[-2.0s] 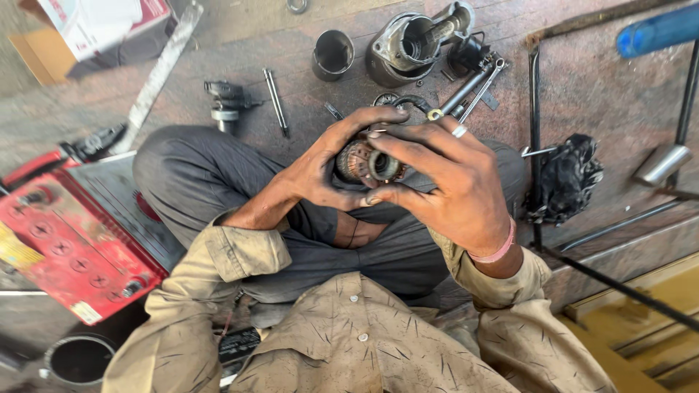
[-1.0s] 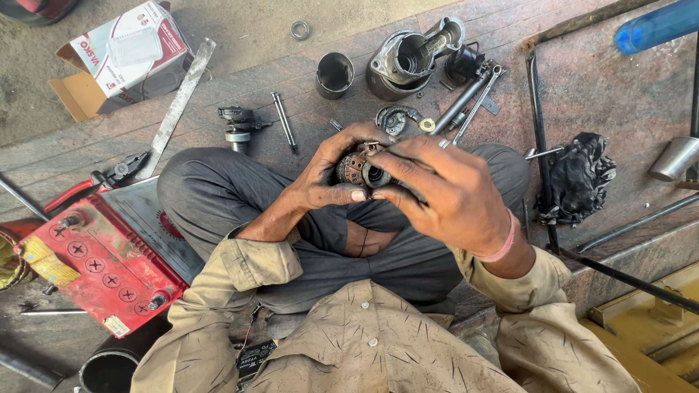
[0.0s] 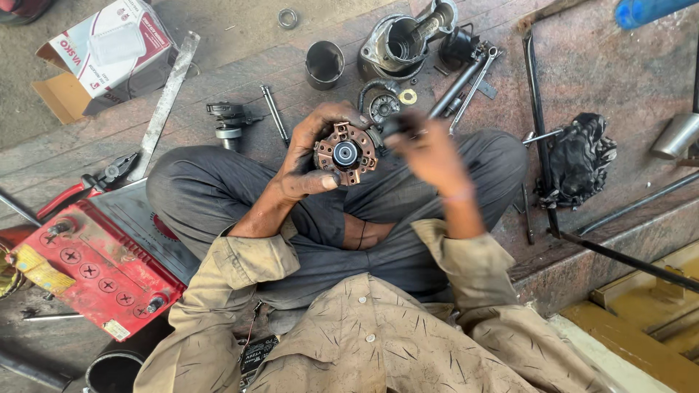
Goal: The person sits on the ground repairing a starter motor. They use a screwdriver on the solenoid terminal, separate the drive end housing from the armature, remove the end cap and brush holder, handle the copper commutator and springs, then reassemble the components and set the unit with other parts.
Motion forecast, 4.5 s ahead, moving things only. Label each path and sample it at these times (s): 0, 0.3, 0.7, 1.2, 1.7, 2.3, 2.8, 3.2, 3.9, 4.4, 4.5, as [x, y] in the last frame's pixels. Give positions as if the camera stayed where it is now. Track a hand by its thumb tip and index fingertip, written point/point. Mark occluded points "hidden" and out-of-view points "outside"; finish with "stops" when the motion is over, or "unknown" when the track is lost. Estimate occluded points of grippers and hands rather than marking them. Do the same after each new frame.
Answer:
starter armature with copper brush holder: [345, 153] [315, 142] [329, 147] [345, 157] [347, 157] [342, 174] [341, 169] [348, 199] [354, 186] [349, 184] [348, 184]
small thin screwdriver: hidden hidden hidden [428, 156] [367, 151] [374, 171] [388, 142] hidden hidden hidden hidden
left hand: [334, 183]/[359, 121] [301, 171]/[326, 109] [309, 177]/[342, 113] [336, 189]/[363, 130] [351, 189]/[371, 127] [342, 208]/[367, 153] [313, 187]/[370, 152] [290, 178]/[380, 143] [306, 142]/[375, 129] [300, 133]/[372, 133] [299, 130]/[374, 133]
right hand: [394, 140]/[395, 119] [345, 162]/[349, 148] [330, 137]/[332, 121] [429, 150]/[433, 144] [379, 155]/[382, 147] [369, 174]/[378, 160] [435, 162]/[430, 157] [371, 240]/[400, 195] [369, 225]/[394, 183] [366, 219]/[401, 178] [366, 217]/[401, 176]

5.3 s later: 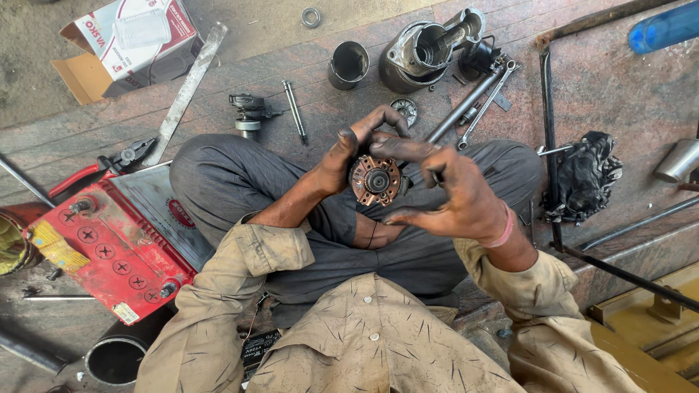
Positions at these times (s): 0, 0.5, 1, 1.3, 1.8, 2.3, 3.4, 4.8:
starter armature with copper brush holder: [375, 178] [365, 139] [360, 115] [359, 108] [362, 108] [358, 110] stops
left hand: [340, 136]/[400, 131] [324, 89]/[377, 99] [332, 73]/[370, 89] [336, 71]/[367, 87] [344, 69]/[371, 90] [344, 66]/[367, 89] [357, 80]/[363, 93] [343, 72]/[363, 90]
right hand: [390, 222]/[426, 175] [455, 110]/[465, 104] [446, 107]/[454, 102] [446, 101]/[454, 90] [440, 97]/[445, 85] [442, 93]/[452, 84] [453, 97]/[459, 88] [451, 97]/[457, 83]

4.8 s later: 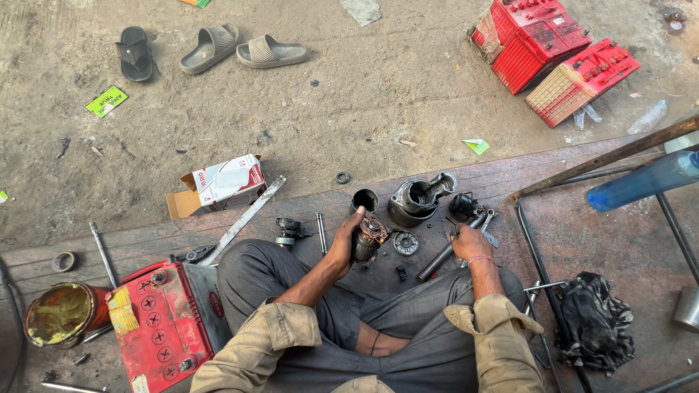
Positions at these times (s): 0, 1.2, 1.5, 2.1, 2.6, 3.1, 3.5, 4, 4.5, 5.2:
left hand: [358, 207]/[374, 221] [363, 210]/[378, 229] [363, 210]/[378, 228] [361, 209]/[376, 225] [362, 209]/[378, 228] [363, 208]/[377, 227] [362, 208]/[377, 226] [361, 208]/[376, 225] [368, 216]/[382, 225] [383, 243]/[383, 224]

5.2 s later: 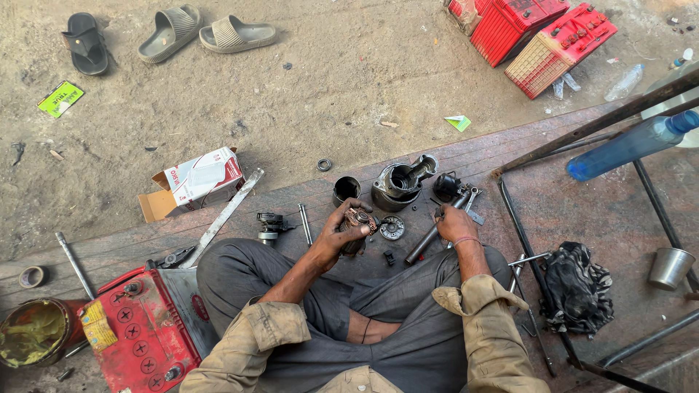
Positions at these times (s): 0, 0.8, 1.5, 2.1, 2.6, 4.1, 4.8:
starter armature with copper brush holder: [356, 229] [388, 186] [374, 227] [384, 245] [383, 252] [390, 260] [392, 251]
left hand: [367, 231]/[367, 211] [399, 209]/[397, 167] [373, 284]/[378, 168] [401, 253]/[370, 180] [403, 253]/[378, 180] [385, 272]/[403, 235] [393, 260]/[393, 223]
right hand: [435, 218]/[439, 210] [455, 221]/[452, 213] [397, 271]/[384, 201] [378, 275]/[394, 223] [381, 293]/[392, 225] [386, 296]/[402, 244] [362, 276]/[424, 244]

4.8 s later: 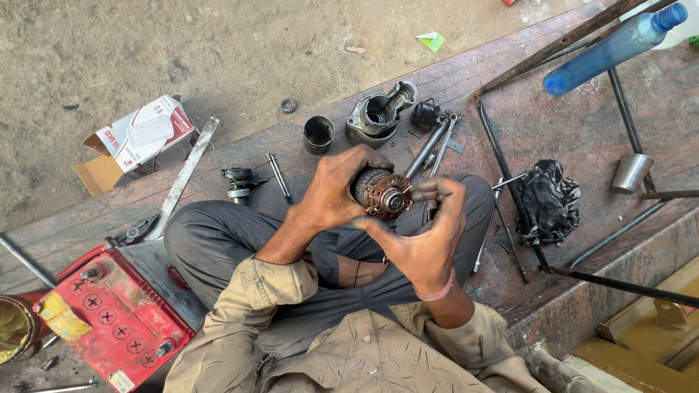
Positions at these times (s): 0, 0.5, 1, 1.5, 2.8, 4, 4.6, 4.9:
starter armature with copper brush holder: [383, 194] [382, 202] [384, 202] [386, 209] [384, 178] [382, 180] [392, 191] [395, 189]
left hand: [383, 203]/[381, 163] [379, 219]/[396, 187] [373, 213]/[388, 184] [368, 218]/[387, 192] [384, 197]/[342, 92] [384, 201]/[384, 108] [373, 226]/[393, 175] [379, 222]/[395, 171]
right hand: [357, 226]/[419, 183] [392, 247]/[391, 178] [388, 240]/[397, 180] [385, 250]/[386, 194] [382, 207]/[410, 159] [382, 214]/[401, 162] [393, 227]/[408, 169] [398, 225]/[408, 165]

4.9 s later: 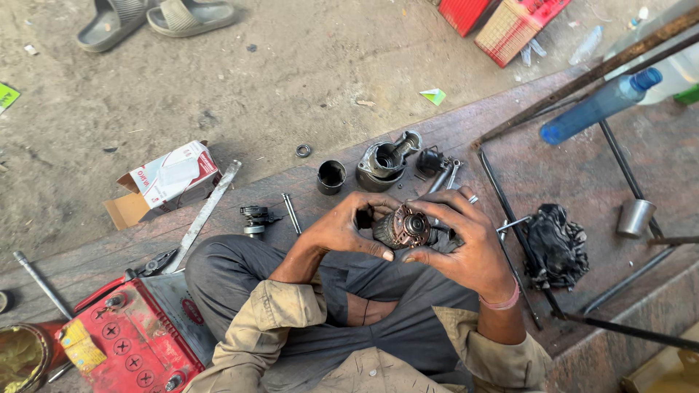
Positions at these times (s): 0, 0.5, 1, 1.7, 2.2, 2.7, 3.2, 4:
starter armature with copper brush holder: [402, 228] [391, 218] [393, 225] [386, 211] [396, 230] stops
left hand: [387, 260]/[402, 212] [380, 253]/[393, 205] [381, 258]/[393, 214] [383, 246]/[387, 200] [382, 259]/[393, 216] stops
right hand: [405, 263]/[413, 206] [390, 253]/[398, 197] [394, 263]/[401, 203] [470, 210]/[480, 198] [387, 264]/[396, 203] [394, 268]/[401, 208] [392, 263]/[403, 205] [405, 268]/[412, 213]

